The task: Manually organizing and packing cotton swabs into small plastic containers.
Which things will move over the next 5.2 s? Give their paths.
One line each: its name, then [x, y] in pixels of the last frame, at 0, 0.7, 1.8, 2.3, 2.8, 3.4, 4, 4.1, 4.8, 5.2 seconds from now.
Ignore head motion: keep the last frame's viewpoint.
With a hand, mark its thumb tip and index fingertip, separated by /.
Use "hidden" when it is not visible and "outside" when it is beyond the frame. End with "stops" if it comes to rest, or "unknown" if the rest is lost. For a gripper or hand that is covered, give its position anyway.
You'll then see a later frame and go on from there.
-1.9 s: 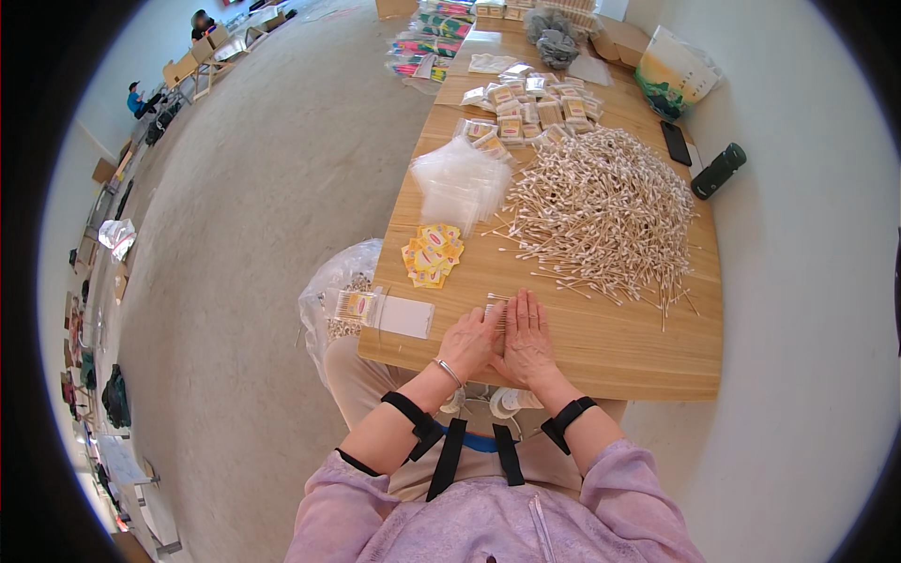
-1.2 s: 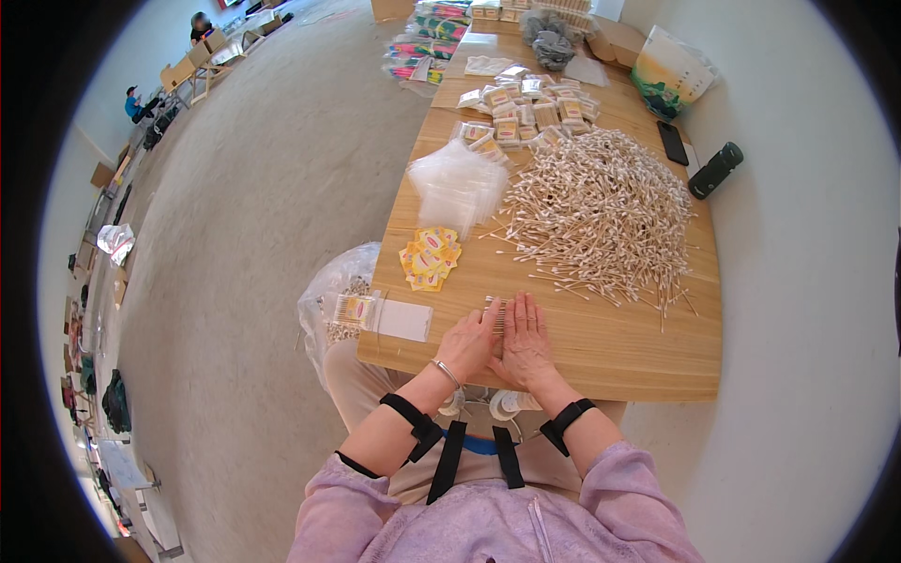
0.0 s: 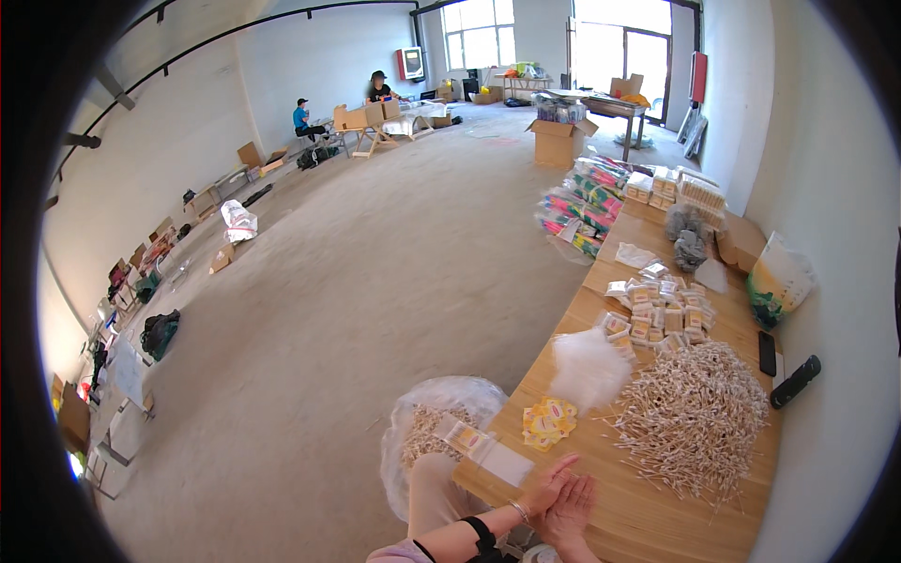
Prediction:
bunch of cotton swabs: hidden [532, 470] [501, 462] [498, 461] [484, 452] [490, 455] hidden hidden hidden hidden
left hand: [566, 472]/[574, 457] [523, 449]/[539, 442] [494, 439]/[510, 432] [475, 425]/[474, 408] [468, 428]/[477, 425] [461, 416]/[474, 416] [470, 419]/[485, 423] [471, 419]/[487, 423] [469, 417]/[486, 420] [448, 427]/[445, 432]
right hand: [536, 505]/[573, 476] [511, 495]/[549, 466] [478, 486]/[515, 457] [476, 487]/[513, 458] [464, 482]/[502, 452] [498, 450]/[522, 433] [483, 434]/[492, 422] [486, 433]/[493, 421] [488, 430]/[492, 420] [493, 438]/[497, 420]

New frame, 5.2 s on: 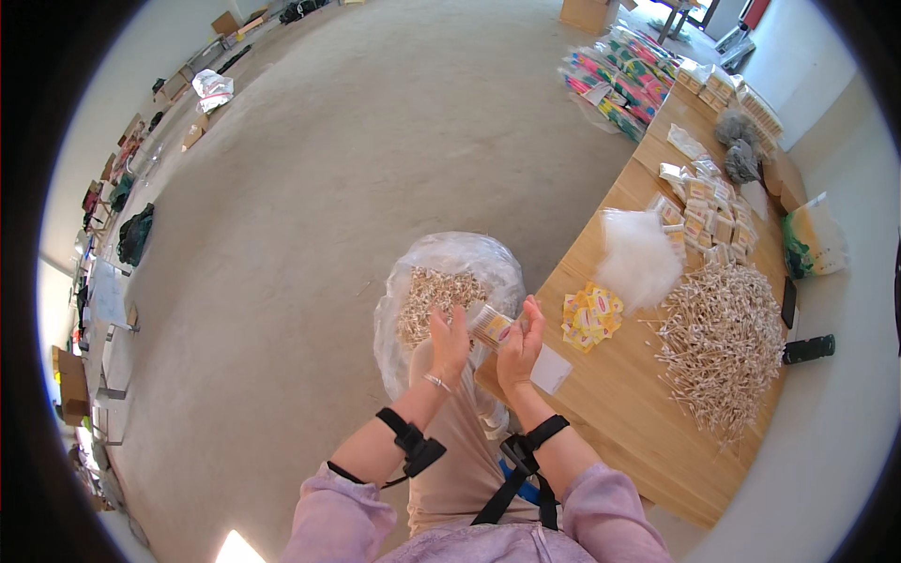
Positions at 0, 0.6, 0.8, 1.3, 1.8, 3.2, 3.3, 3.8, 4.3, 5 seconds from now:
small clear plastic bag with yellow label: [491, 327] [479, 320] [476, 317] [477, 320] [482, 323] [482, 322] [481, 323] [483, 322] [486, 319] [476, 314]
left hand: [460, 306]/[453, 309] [494, 325]/[487, 331] [492, 316]/[490, 319] [498, 322]/[496, 321] [491, 339]/[487, 343] [497, 314]/[498, 319] [495, 316]/[499, 319] [487, 321]/[488, 331] [491, 308]/[494, 316] [491, 308]/[493, 318]
right hand: [516, 324]/[522, 302] [505, 321]/[503, 306] [504, 319]/[501, 306] [505, 314]/[500, 305] [500, 313]/[502, 303] [504, 315]/[508, 302] [504, 313]/[508, 302] [503, 314]/[508, 303] [499, 317]/[508, 302] [493, 317]/[505, 299]

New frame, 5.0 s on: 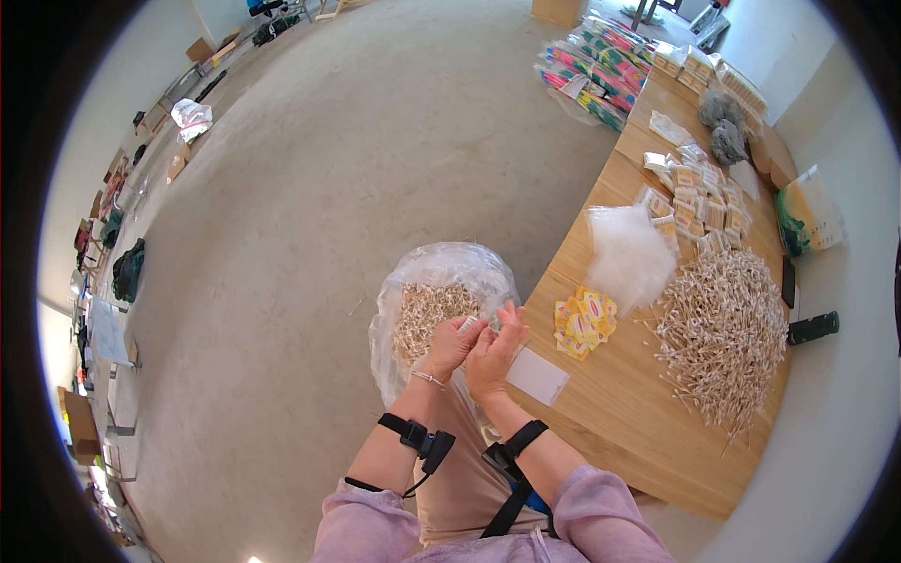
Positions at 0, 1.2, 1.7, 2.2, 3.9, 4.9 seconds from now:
small clear plastic bag with yellow label: [469, 328] [569, 414] [557, 417] [543, 419] hidden hidden
left hand: [484, 321]/[487, 330] [559, 383]/[566, 386] [571, 461]/[576, 436] [560, 439]/[571, 425] [563, 446]/[572, 439] [558, 443]/[563, 440]
right hand: [487, 330]/[497, 310] [586, 388]/[578, 386] [549, 442]/[553, 419] [554, 443]/[552, 425] [560, 429]/[568, 422] [567, 424]/[569, 420]

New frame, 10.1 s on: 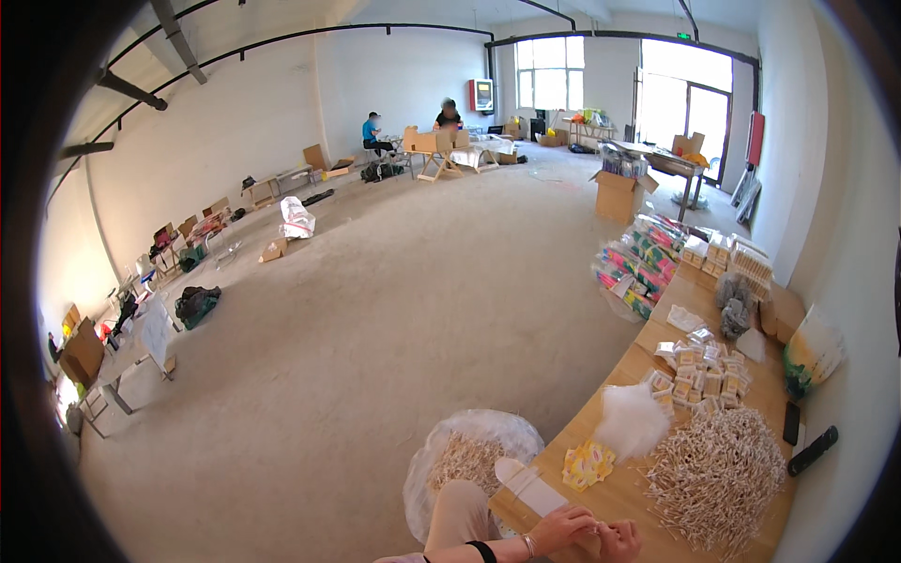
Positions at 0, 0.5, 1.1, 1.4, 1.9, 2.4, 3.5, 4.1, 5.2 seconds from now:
right hand: [588, 542]/[601, 526] [591, 534]/[592, 524] [584, 548]/[602, 527] [596, 531]/[603, 522] [596, 528]/[599, 527] [600, 527]/[602, 521] [604, 533]/[603, 523] [606, 529]/[605, 524] [596, 528]/[599, 527]

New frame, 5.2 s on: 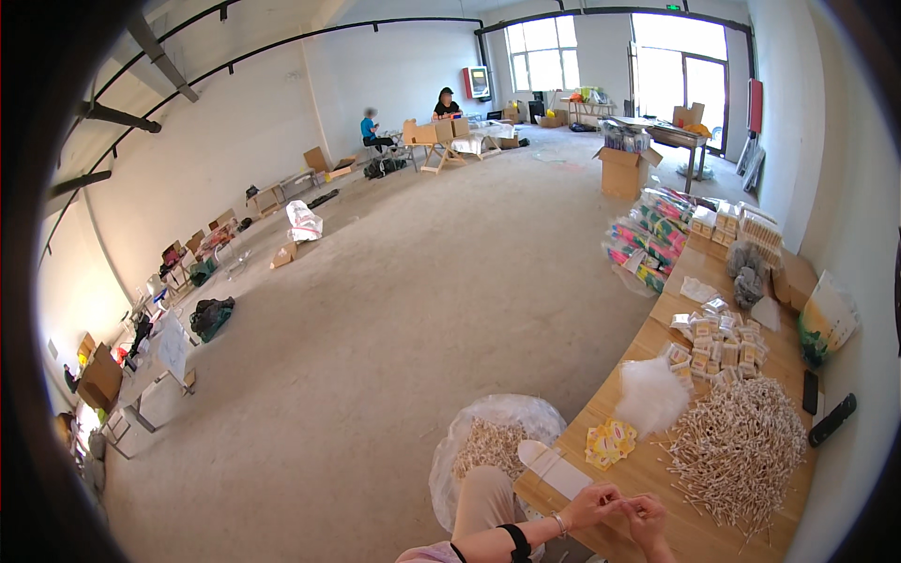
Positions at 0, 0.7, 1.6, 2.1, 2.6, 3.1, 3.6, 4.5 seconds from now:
small clear plastic bag with yellow label: [618, 517] [617, 514] [609, 514] [617, 522] [614, 522] [609, 525] [587, 546] hidden
left hand: [622, 502]/[619, 501] [613, 504]/[619, 497] [609, 502]/[612, 497] [622, 495]/[619, 499] [622, 497]/[616, 502] [614, 502]/[611, 507] [596, 522]/[593, 529] [579, 497]/[577, 508]
right hand: [623, 506]/[626, 505] [623, 508]/[625, 502] [623, 511]/[623, 504] [634, 500]/[630, 504] [638, 501]/[630, 509] [623, 507]/[621, 512] [599, 532]/[600, 535] [640, 432]/[654, 414]

